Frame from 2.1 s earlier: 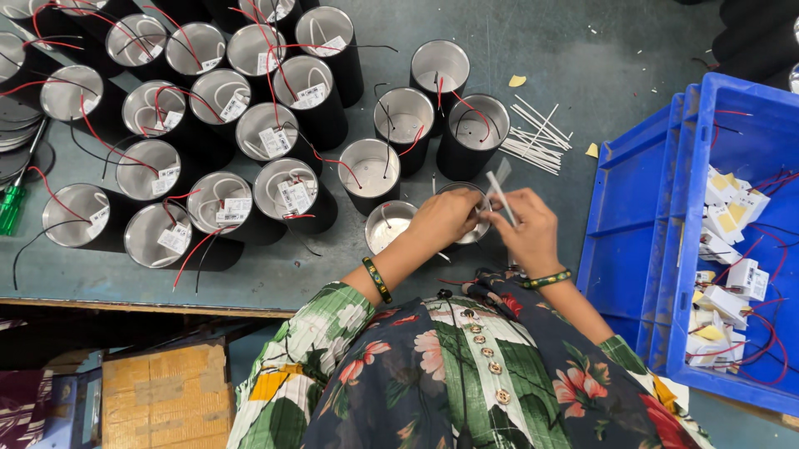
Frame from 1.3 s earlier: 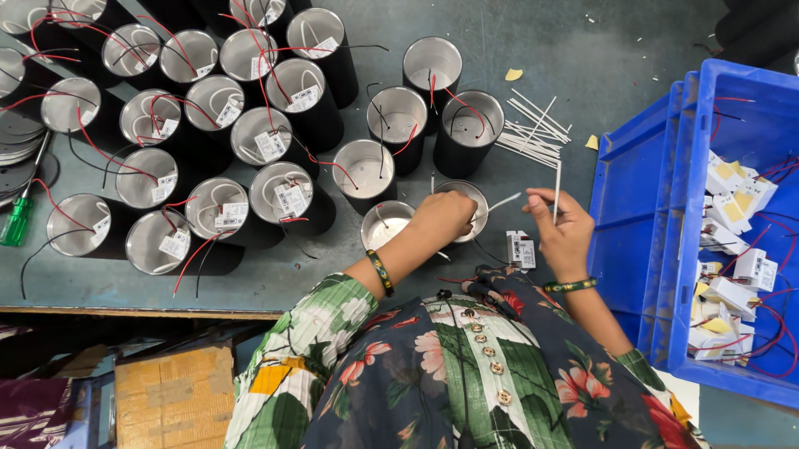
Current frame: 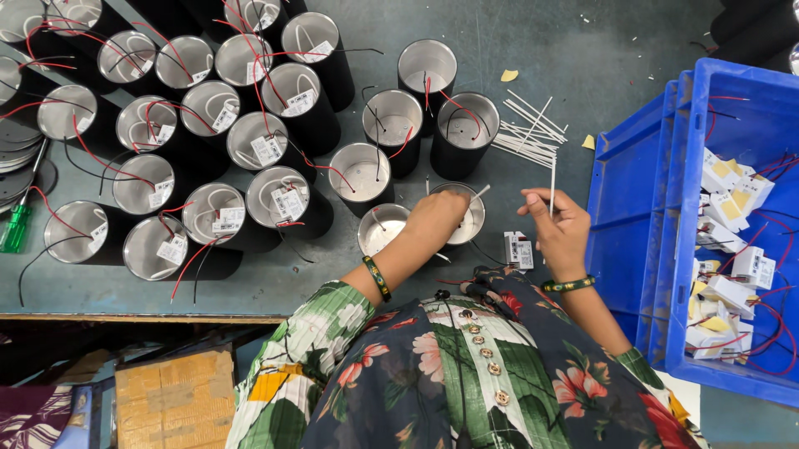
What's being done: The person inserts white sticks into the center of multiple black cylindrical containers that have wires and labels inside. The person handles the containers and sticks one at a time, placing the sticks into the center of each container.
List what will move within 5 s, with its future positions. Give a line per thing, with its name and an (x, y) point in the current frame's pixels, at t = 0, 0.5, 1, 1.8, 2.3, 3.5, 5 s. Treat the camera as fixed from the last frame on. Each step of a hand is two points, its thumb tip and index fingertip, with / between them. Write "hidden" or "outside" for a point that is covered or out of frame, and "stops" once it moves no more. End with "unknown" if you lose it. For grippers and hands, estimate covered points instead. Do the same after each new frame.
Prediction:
black cylindrical container with wires: (362, 180) (362, 180) (362, 180) (362, 180) (364, 172) (448, 210) (453, 216)
black cylindrical container with wires: (454, 216) (454, 217) (455, 216) (442, 228) (384, 258) stops
thin white stick: (479, 195) (478, 204) (487, 213) (471, 230) (413, 256) stops
thin white stick: (553, 186) (556, 189) (554, 199) (550, 184) (529, 185) (609, 190) (572, 179)
left hand: (457, 214)/(459, 209) (471, 223)/(469, 212) (476, 220)/(465, 203) (441, 253)/(445, 251) (394, 194)/(383, 193) (488, 217)/(491, 216) (477, 215)/(480, 208)
right hand: (530, 196)/(526, 194) (534, 198)/(529, 196) (555, 196)/(530, 196) (546, 181)/(539, 177) (525, 184)/(520, 179) (587, 186)/(585, 181) (537, 187)/(530, 187)

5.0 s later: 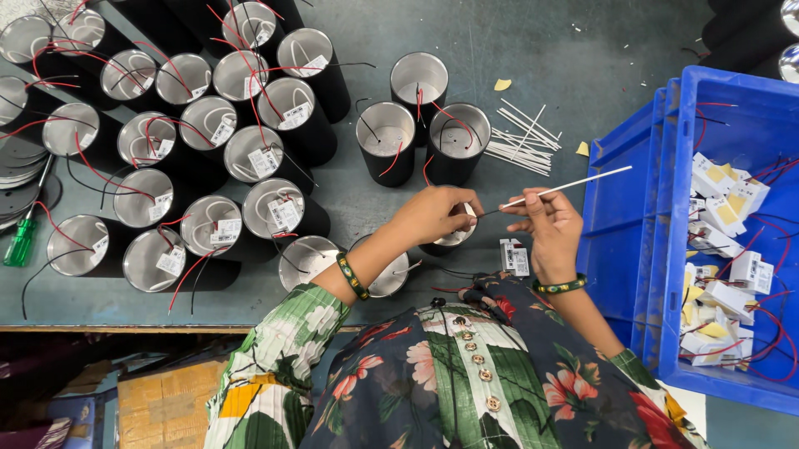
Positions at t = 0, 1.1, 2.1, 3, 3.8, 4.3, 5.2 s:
black cylindrical container with wires: (449, 224) (448, 224) (445, 219) (430, 221) (429, 218) (443, 217) (452, 214)
thin white stick: (568, 186) (555, 196) (525, 197) (473, 201) (435, 196) (461, 192) (494, 194)
left hand: (474, 222)/(477, 215) (476, 219)/(474, 213) (461, 233)/(460, 225) (444, 229)/(443, 221) (436, 235)/(429, 228) (451, 235)/(457, 225) (458, 222)/(458, 219)
right hand: (533, 194)/(527, 194) (511, 202)/(509, 195) (486, 209)/(490, 205) (448, 222)/(462, 221) (467, 207)/(467, 196) (483, 214)/(483, 201) (480, 204)/(483, 203)

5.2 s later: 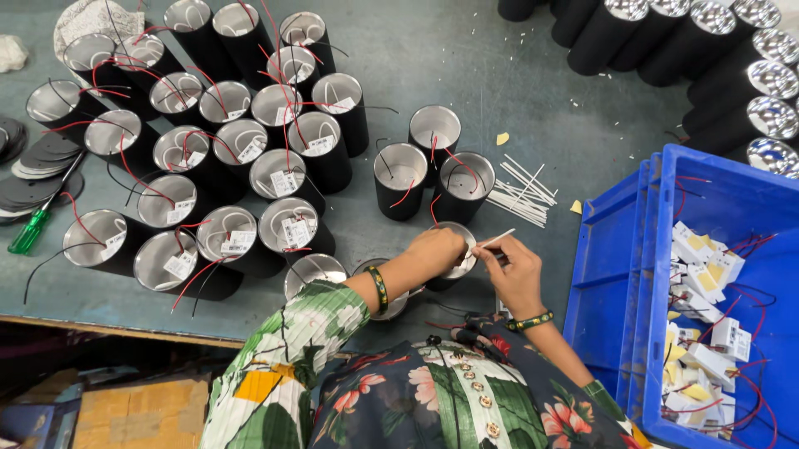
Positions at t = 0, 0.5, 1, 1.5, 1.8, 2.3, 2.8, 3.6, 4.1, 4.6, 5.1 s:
black cylindrical container with wires: (449, 256) (449, 255) (456, 254) (464, 245) (467, 245) (464, 248) (455, 257) (444, 262) stops
thin white stick: (492, 241) (487, 247) (486, 246) (510, 239) (525, 234) (505, 245) (496, 240) (490, 263) (473, 262) (483, 252) (480, 257)
left hand: (454, 264)/(455, 262) (459, 260)/(454, 256) (466, 256)/(465, 254) (478, 252)/(484, 244) (477, 257)/(488, 242) (481, 251)/(484, 245) (465, 265)/(465, 260) (456, 273)/(458, 268) (447, 276)/(454, 278) (451, 274)/(454, 265) (452, 285)/(446, 269)
right hand: (479, 248)/(481, 247) (470, 255)/(480, 252) (479, 257)/(481, 250) (488, 247)/(495, 244) (498, 243)/(500, 233) (483, 250)/(489, 245) (486, 255)/(499, 234) (486, 287)/(490, 275) (514, 305)/(520, 293) (512, 307)/(527, 290) (509, 301)/(522, 285)

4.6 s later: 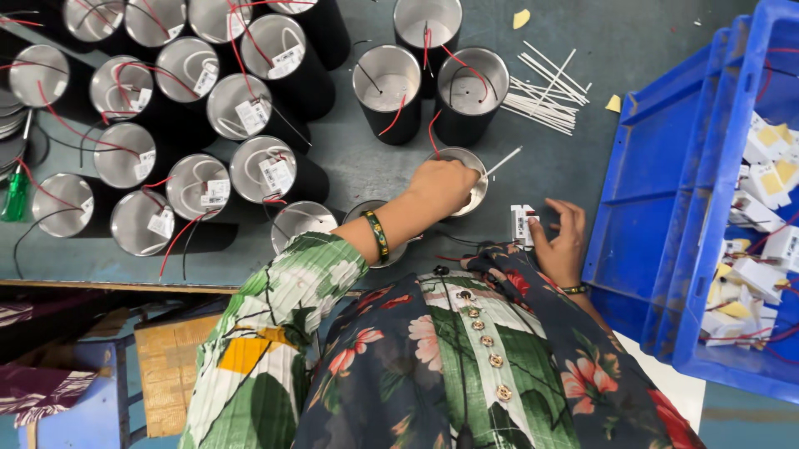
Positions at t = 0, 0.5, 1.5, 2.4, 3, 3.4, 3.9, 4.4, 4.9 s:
thin white stick: (499, 165) (495, 172) (482, 197) (496, 167) (487, 185) stops
thin white stick: hidden hidden (552, 85) (535, 127) (588, 131) (566, 98) (561, 101) (566, 103) (572, 102)
left hand: (464, 192)/(467, 182) (466, 204)/(459, 187) (463, 202)/(467, 198) (472, 187)/(466, 180) (439, 133)/(427, 131) (469, 137)/(474, 133) (484, 148)/(490, 137) stops
right hand: (532, 221)/(549, 202) (529, 214)/(543, 196) (526, 96)/(537, 104) (529, 140)/(525, 133) (548, 140)/(549, 141) (527, 122)/(529, 115) (524, 124)/(525, 119) (531, 127)/(531, 122) (529, 129)/(531, 124)

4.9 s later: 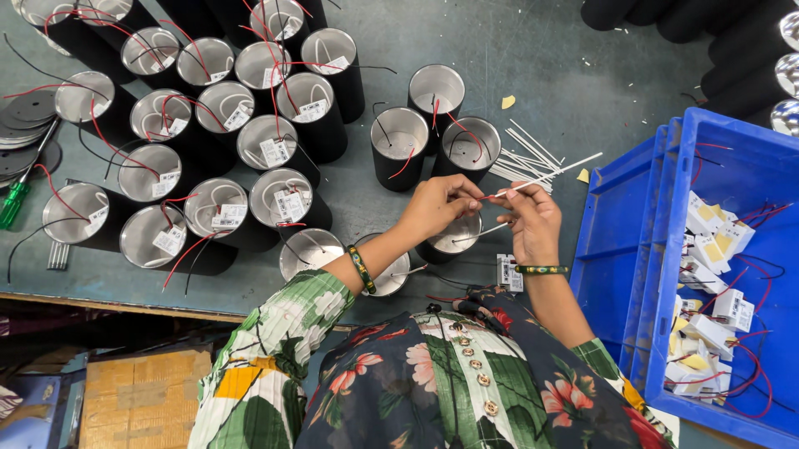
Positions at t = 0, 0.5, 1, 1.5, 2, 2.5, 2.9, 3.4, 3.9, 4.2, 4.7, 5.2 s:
thin white stick: (548, 173) (542, 177) (547, 180) (542, 191) (542, 176) (527, 166) (497, 181) (483, 187) (447, 191) (416, 202) (407, 196) (432, 187)
left hand: (474, 203)/(478, 197) (476, 212)/(477, 191) (465, 212)/(468, 207) (467, 212)/(468, 206) (470, 216)/(471, 203) (469, 214)/(467, 200) (459, 211)/(465, 185) (450, 208)/(456, 190) (434, 203)/(435, 193) (417, 207)/(410, 199) (420, 207)/(406, 202) (439, 202)/(427, 192)
right hand: (512, 192)/(513, 188) (497, 195)/(502, 191) (501, 197)/(507, 193) (497, 201)/(502, 193) (500, 194)/(507, 186) (490, 198)/(494, 186) (467, 205)/(468, 197) (457, 208)/(459, 198) (422, 222)/(432, 208) (411, 219)/(419, 212) (411, 213)/(414, 204) (437, 208)/(437, 184)

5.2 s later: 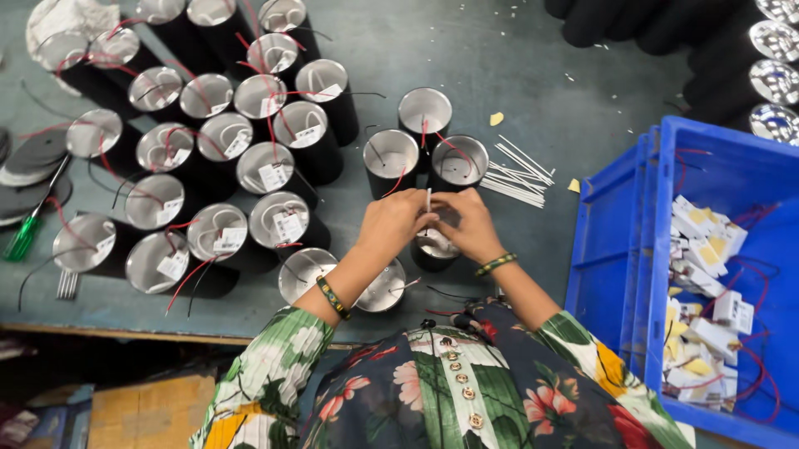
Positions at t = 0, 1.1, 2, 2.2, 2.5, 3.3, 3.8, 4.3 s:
thin white stick: (428, 203) (431, 181) (380, 203) (426, 181) (426, 187) (417, 202) (412, 206) (415, 213)
left hand: (436, 218)/(423, 209) (425, 205)/(422, 183) (423, 225)/(420, 219) (429, 230)/(423, 228) (433, 237)/(424, 237) (434, 239)/(435, 234) (426, 244)/(430, 239) (431, 243)/(433, 243)
right hand: (434, 224)/(433, 201) (451, 213)/(445, 199) (456, 211)/(455, 196) (454, 211)/(454, 196) (452, 211)/(453, 197) (457, 207)/(455, 197) (455, 209)/(452, 198) (496, 183)/(501, 170)

